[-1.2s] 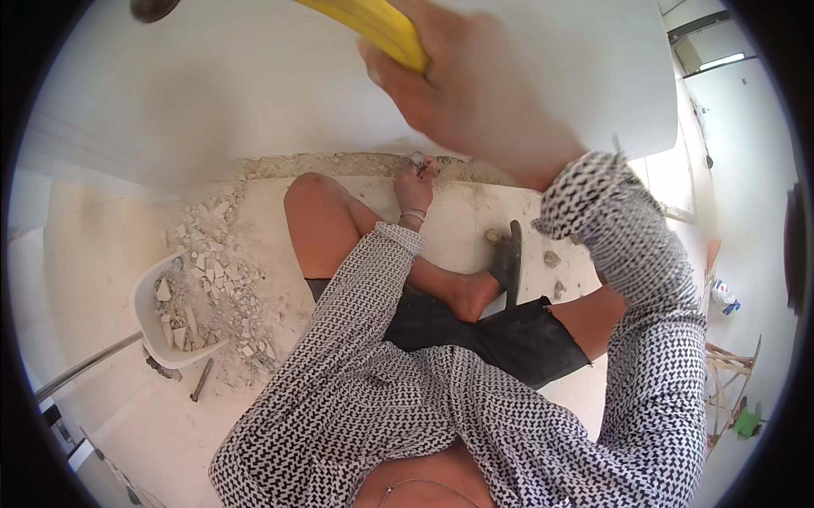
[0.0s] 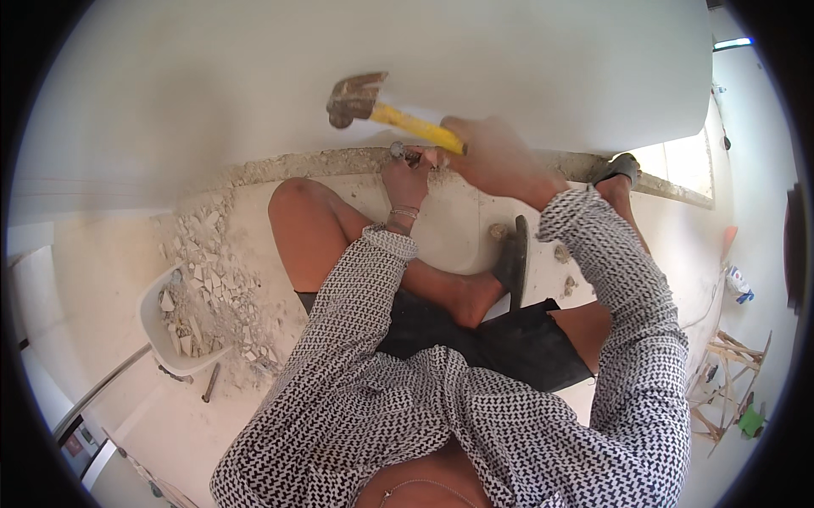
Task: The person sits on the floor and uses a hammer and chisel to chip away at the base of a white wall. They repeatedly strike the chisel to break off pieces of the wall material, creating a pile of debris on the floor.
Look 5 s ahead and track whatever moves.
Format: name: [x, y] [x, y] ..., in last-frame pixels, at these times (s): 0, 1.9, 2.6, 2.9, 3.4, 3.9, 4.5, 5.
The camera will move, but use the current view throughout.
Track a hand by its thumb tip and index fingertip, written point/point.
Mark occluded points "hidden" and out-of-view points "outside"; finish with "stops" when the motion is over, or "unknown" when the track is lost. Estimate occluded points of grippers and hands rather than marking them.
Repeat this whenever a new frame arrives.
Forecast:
yellow-handled claw hammer: [426, 131] [426, 138] [325, 119] [344, 130] [297, 124] [338, 127] [423, 146] [401, 135]
steel chisel: [404, 156] [422, 152] [413, 151] [414, 151] [414, 155] [419, 152] [427, 155] [420, 152]
left hand: [428, 156]/[418, 155] [437, 157]/[430, 156] [432, 157]/[427, 153] [431, 155]/[424, 152] [430, 152]/[423, 151] [434, 150]/[426, 154] [445, 157]/[437, 154] [436, 154]/[429, 152]
right hand: [435, 157]/[448, 142] [467, 147]/[468, 140] [410, 139]/[411, 124] [422, 143]/[422, 121] [384, 138]/[387, 122] [415, 142]/[412, 124] [476, 141]/[467, 125] [455, 135]/[451, 123]

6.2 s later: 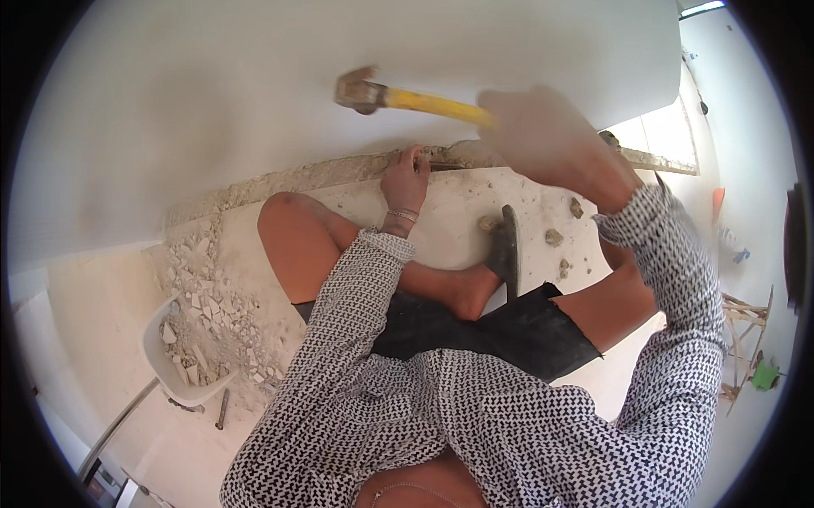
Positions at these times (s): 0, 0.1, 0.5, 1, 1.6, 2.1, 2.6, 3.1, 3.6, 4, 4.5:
yellow-handled claw hammer: [452, 109] [510, 119] [584, 189] [578, 208] stops
steel chisel: [426, 164] [432, 167] [431, 171] [390, 168] [385, 155] [388, 150] [386, 147] [381, 148] [369, 150] [346, 154] [374, 153]
left hand: [423, 162]/[418, 152] [431, 168]/[427, 157] [410, 175]/[414, 163] [371, 157]/[370, 170] [374, 144]/[365, 154] [380, 139]/[370, 148] [377, 137]/[368, 145] [371, 138]/[362, 146] [363, 140]/[355, 149] [334, 143]/[329, 156] [375, 144]/[362, 151]
right hand: [494, 129]/[497, 119] [543, 146]/[548, 136] [593, 212]/[600, 205] [554, 183]/[555, 179] [525, 151]/[519, 145] [491, 155]/[487, 146] [489, 148]/[483, 147] [502, 148]/[495, 143] [517, 140]/[514, 136] [444, 168]/[441, 152] [478, 165]/[481, 161]

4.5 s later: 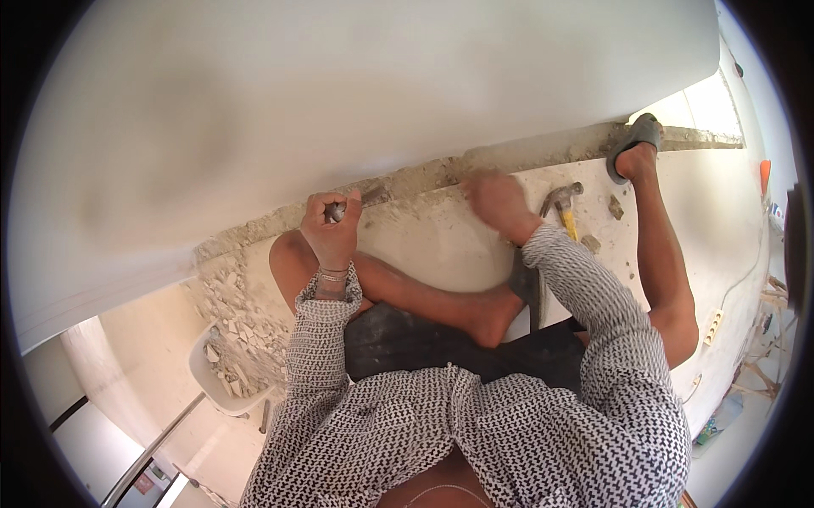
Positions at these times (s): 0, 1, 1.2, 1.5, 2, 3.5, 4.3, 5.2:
yellow-handled claw hammer: [571, 230] [586, 222] [601, 216] [607, 214] [581, 233] [183, 345] [192, 360] [466, 284]
steel chisel: [356, 203] [378, 187] [381, 181] [447, 191] [375, 180] [384, 180] [385, 184] [395, 175]
left hand: [356, 194]/[343, 203] [389, 189]/[387, 184] [397, 181]/[394, 176] [448, 197]/[457, 183] [388, 174]/[384, 174] [394, 175]/[388, 172] [394, 182]/[386, 176] [406, 173]/[399, 168]
right hand: [477, 191]/[481, 184] [574, 234]/[581, 234] [586, 223]/[582, 229] [590, 215]/[580, 216] [555, 223]/[549, 224] [335, 220]/[348, 186] [356, 208]/[371, 178] [458, 212]/[474, 195]

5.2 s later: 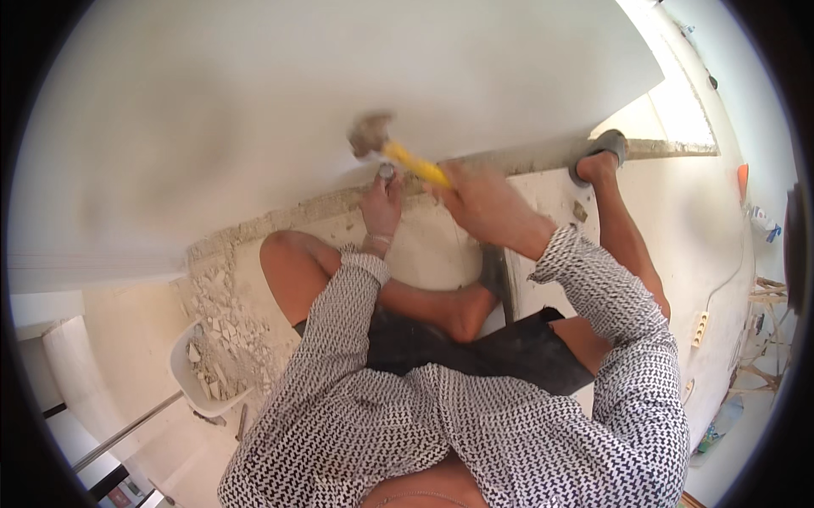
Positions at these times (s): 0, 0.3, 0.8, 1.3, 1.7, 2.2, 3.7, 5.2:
yellow-handled claw hammer: [422, 169] [433, 169] [425, 195] [441, 191] [493, 174] [453, 163] [453, 201] [469, 175]
left hand: [396, 178]/[390, 174] [404, 180]/[398, 173] [400, 173]/[396, 164] [408, 173]/[402, 168] [415, 177]/[408, 172] [413, 177]/[404, 172] [410, 176]/[402, 165] [356, 185]/[356, 182]
right hand: [436, 189]/[450, 176] [444, 192]/[454, 177] [437, 203]/[445, 190] [447, 194]/[455, 188] [461, 190]/[465, 181] [452, 190]/[457, 181] [463, 207]/[468, 200] [471, 178]/[486, 176]

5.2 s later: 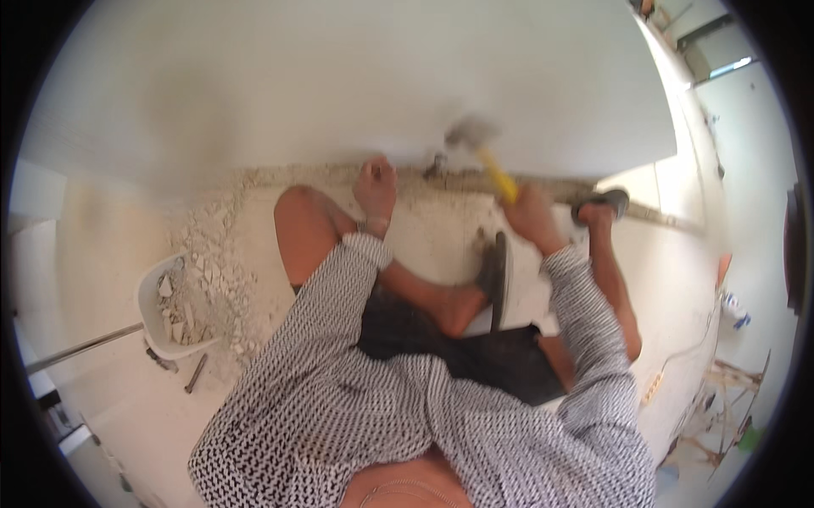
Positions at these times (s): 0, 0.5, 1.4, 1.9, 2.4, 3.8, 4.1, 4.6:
yellow-handled claw hammer: [501, 179] [518, 161] [509, 179] [566, 203] [556, 215] [558, 223] [546, 222] [566, 220]
steel chisel: [435, 166] [435, 166] [435, 166] [426, 181] [416, 169] [468, 185] [468, 184] [458, 177]
left hand: [388, 160]/[387, 158] [379, 157]/[379, 154] [391, 156]/[388, 151] [432, 177]/[425, 184] [413, 164]/[406, 174] [476, 195]/[479, 184] [475, 195]/[477, 186] [476, 189]/[478, 178]
right hand: [503, 182]/[514, 185] [509, 172]/[515, 184] [508, 190]/[515, 197] [548, 209]/[547, 224] [547, 222]/[546, 233] [554, 219]/[544, 220] [545, 222]/[535, 220] [568, 214]/[557, 214]

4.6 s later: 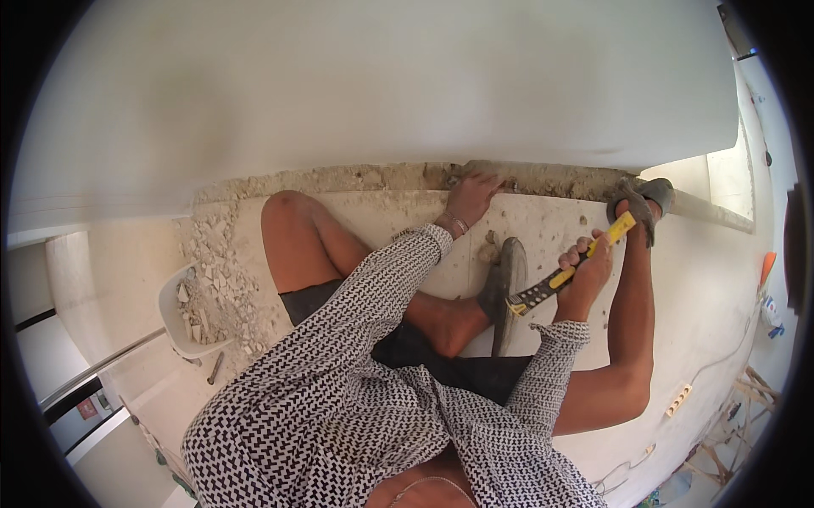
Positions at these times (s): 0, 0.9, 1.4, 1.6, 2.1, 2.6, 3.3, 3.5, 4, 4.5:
yellow-handled claw hammer: [600, 243] [581, 242] [537, 229] [593, 232] [586, 238] [532, 229] [559, 240] [572, 250] [560, 249] [559, 247]
steel chisel: [473, 182] [476, 182] [474, 180] [471, 179] [475, 181] [473, 180] [478, 179] [496, 187] [470, 203] [487, 202]
left hand: [499, 192]/[503, 178] [498, 191]/[502, 176] [496, 187]/[501, 173] [493, 186]/[498, 172] [497, 186]/[500, 172] [494, 185]/[495, 165] [497, 189]/[504, 174] [505, 201]/[516, 190] [471, 209]/[481, 195] [485, 209]/[499, 202]
right hand: [602, 236]/[590, 234] [578, 229]/[566, 234] [552, 218]/[543, 229] [587, 217]/[577, 225] [582, 217]/[572, 225] [543, 214]/[536, 225] [558, 229]/[550, 241] [574, 239]/[565, 248] [562, 233]/[555, 245] [563, 235]/[554, 245]

